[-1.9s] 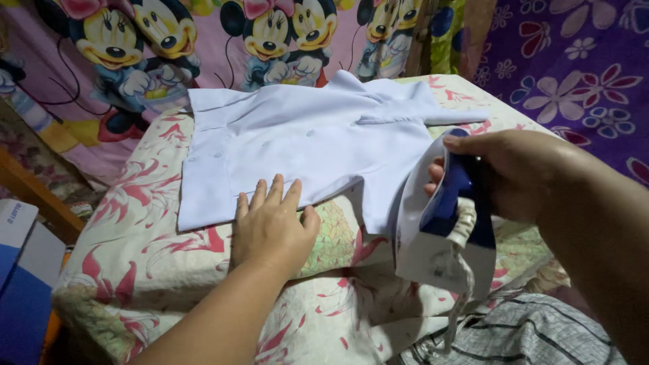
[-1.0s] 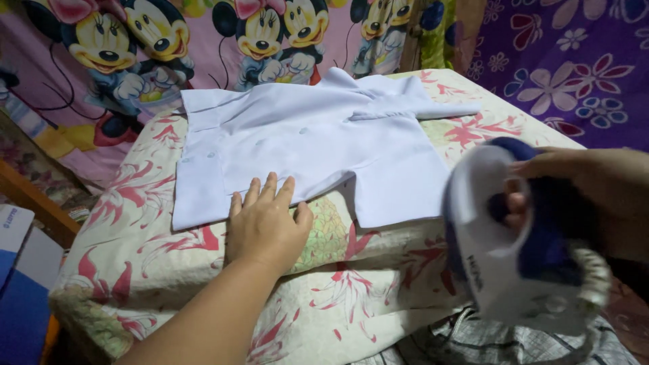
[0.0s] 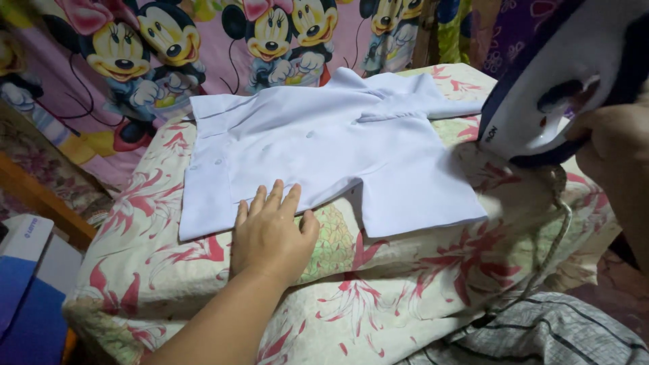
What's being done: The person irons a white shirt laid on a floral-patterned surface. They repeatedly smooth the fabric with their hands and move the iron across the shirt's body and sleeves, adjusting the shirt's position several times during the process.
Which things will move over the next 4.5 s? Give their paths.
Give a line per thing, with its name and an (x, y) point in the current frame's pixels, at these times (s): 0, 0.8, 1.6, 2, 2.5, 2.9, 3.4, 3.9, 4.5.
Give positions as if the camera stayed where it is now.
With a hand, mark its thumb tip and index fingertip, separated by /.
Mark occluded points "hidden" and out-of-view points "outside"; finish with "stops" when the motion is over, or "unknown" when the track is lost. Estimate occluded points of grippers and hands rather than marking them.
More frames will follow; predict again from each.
white button-up shirt: (311, 147) (311, 147) (316, 157) (329, 131) (314, 153) (327, 156) (337, 152) (347, 163) (325, 179)
left hand: (308, 215)/(293, 186) (224, 229)/(208, 198) (253, 245)/(246, 242) (257, 190)/(260, 176) (196, 132)/(191, 138) (198, 96)/(205, 94) (208, 206)/(239, 198) (227, 164)/(193, 153) (175, 168)/(156, 161)

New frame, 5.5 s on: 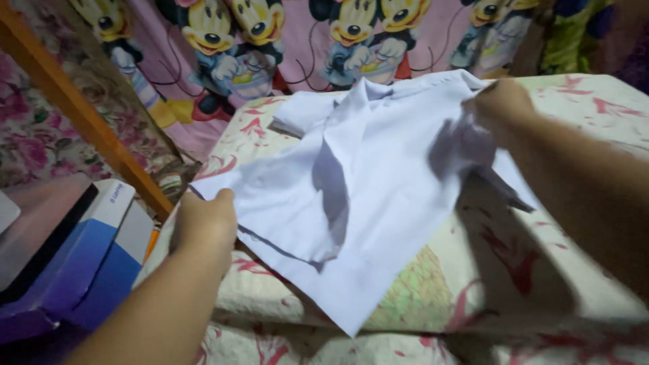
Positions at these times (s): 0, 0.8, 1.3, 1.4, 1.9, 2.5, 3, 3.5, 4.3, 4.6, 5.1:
white button-up shirt: (370, 177) (390, 171) (407, 188) (407, 189) (400, 183) (492, 185) (510, 184) (502, 172) (423, 193) (431, 197) (441, 190)
left hand: (230, 194)/(206, 193) (257, 192)/(257, 193) (351, 250)/(341, 246) (351, 253)/(341, 252) (330, 248)/(320, 237) (489, 276)/(509, 328) (336, 154)/(342, 162) (321, 110)/(313, 116) (267, 162)/(241, 139) (281, 143)/(275, 106) (363, 112)/(338, 108)
right hand: (463, 107)/(473, 111) (458, 171)/(466, 185) (510, 157)/(523, 167) (508, 157)/(524, 168) (527, 121)/(533, 124) (569, 107)/(612, 98) (420, 309)/(420, 220) (473, 268)/(452, 238) (519, 251)/(495, 247) (626, 220)/outside outside

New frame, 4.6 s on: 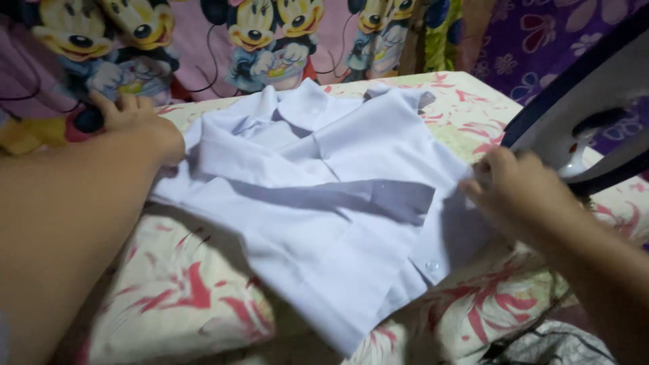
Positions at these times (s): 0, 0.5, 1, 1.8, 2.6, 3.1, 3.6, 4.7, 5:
white button-up shirt: (324, 193) (338, 184) (320, 170) (298, 149) (298, 172) (299, 177) (310, 176) (300, 167) (290, 170)
left hand: (169, 163)/(157, 124) (259, 121)/(234, 119) (234, 102)/(208, 96) (353, 209)/(330, 187) (358, 303)/(347, 288) (297, 216)/(290, 214) (198, 144)/(204, 125) (175, 149)/(130, 124) (173, 143)/(148, 134)
right hand: (460, 184)/(482, 177) (478, 195)/(502, 189) (472, 164)/(481, 150) (445, 172)/(450, 176) (359, 230)/(374, 191) (383, 214)/(389, 215) (389, 207)/(387, 210) (402, 218)/(413, 171) (339, 323)/(319, 253)

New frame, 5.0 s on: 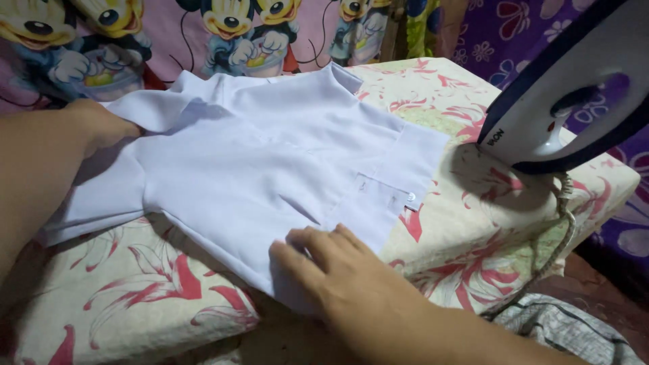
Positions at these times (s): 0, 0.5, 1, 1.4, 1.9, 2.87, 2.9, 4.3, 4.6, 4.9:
white button-up shirt: (264, 162) (257, 175) (270, 179) (276, 177) (266, 153) (253, 163) (250, 165) (262, 162) (281, 160) (292, 160)
left hand: (140, 135)/(112, 126) (134, 120)/(132, 121) (173, 127)/(145, 112) (169, 111)/(141, 89) (155, 101)/(110, 82) (92, 195)/(62, 205) (91, 197)/(62, 206) (128, 148)/(121, 136) (155, 138)/(154, 131) (159, 137)/(159, 121)
right hand: (305, 329)/(282, 255) (367, 181)/(382, 174) (337, 97)/(353, 106) (317, 74)/(320, 76) (322, 72)/(333, 66) (300, 288)/(270, 259) (302, 286)/(272, 259) (404, 123)/(403, 119) (462, 121)/(470, 112) (419, 96)/(445, 84)

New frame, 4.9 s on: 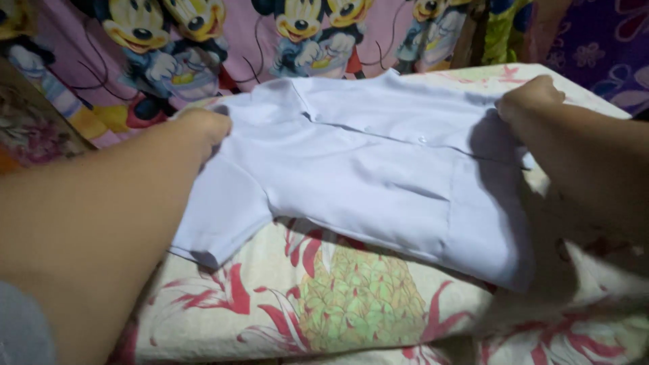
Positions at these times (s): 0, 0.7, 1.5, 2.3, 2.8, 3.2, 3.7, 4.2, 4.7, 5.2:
white button-up shirt: (355, 157) (349, 162) (347, 155) (348, 157) (348, 157) (342, 157) (340, 155) (345, 153) stops
left hand: (233, 127)/(234, 113) (228, 126)/(213, 130) (231, 117)/(215, 113) (279, 152)/(268, 121) (215, 205)/(219, 194) (236, 221)/(234, 209) (235, 250)/(253, 235) (231, 244)/(234, 233) (238, 248)/(222, 235) (235, 254)/(188, 232)
right hand: (497, 98)/(529, 87) (447, 181)/(460, 159) (424, 180)/(436, 148) (406, 210)/(413, 178) (409, 207)/(417, 175) (410, 209)/(416, 178) (436, 223)/(432, 198) outside outside outside

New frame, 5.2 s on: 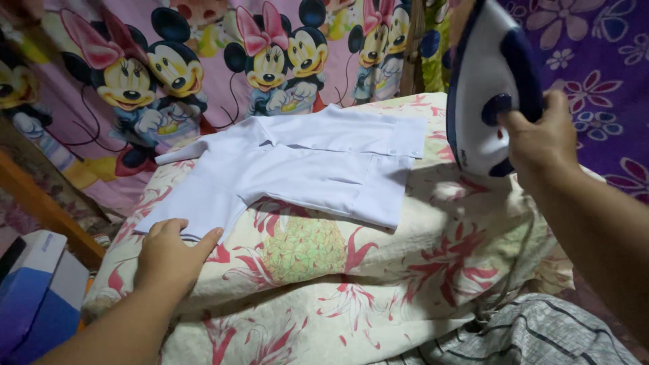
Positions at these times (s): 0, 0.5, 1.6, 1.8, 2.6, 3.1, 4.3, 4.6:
white and navy clothes iron: (492, 93) (339, 130) (241, 230) (233, 209) (229, 201) (234, 216) (210, 212) (211, 215)
left hand: (218, 234)/(181, 224) (221, 243)/(163, 229) (148, 220)/(128, 225) (145, 218)/(132, 227) (141, 224)/(133, 227) (142, 224)/(130, 229) (107, 224)/(109, 235) (84, 222)/(97, 229)
right hand: (501, 113)/(526, 104) (336, 86)/(347, 84) (206, 196)/(208, 185) (210, 183)/(212, 178) (205, 173)/(210, 169) (196, 186)/(205, 179) (167, 187)/(179, 178) (165, 193)/(170, 180)

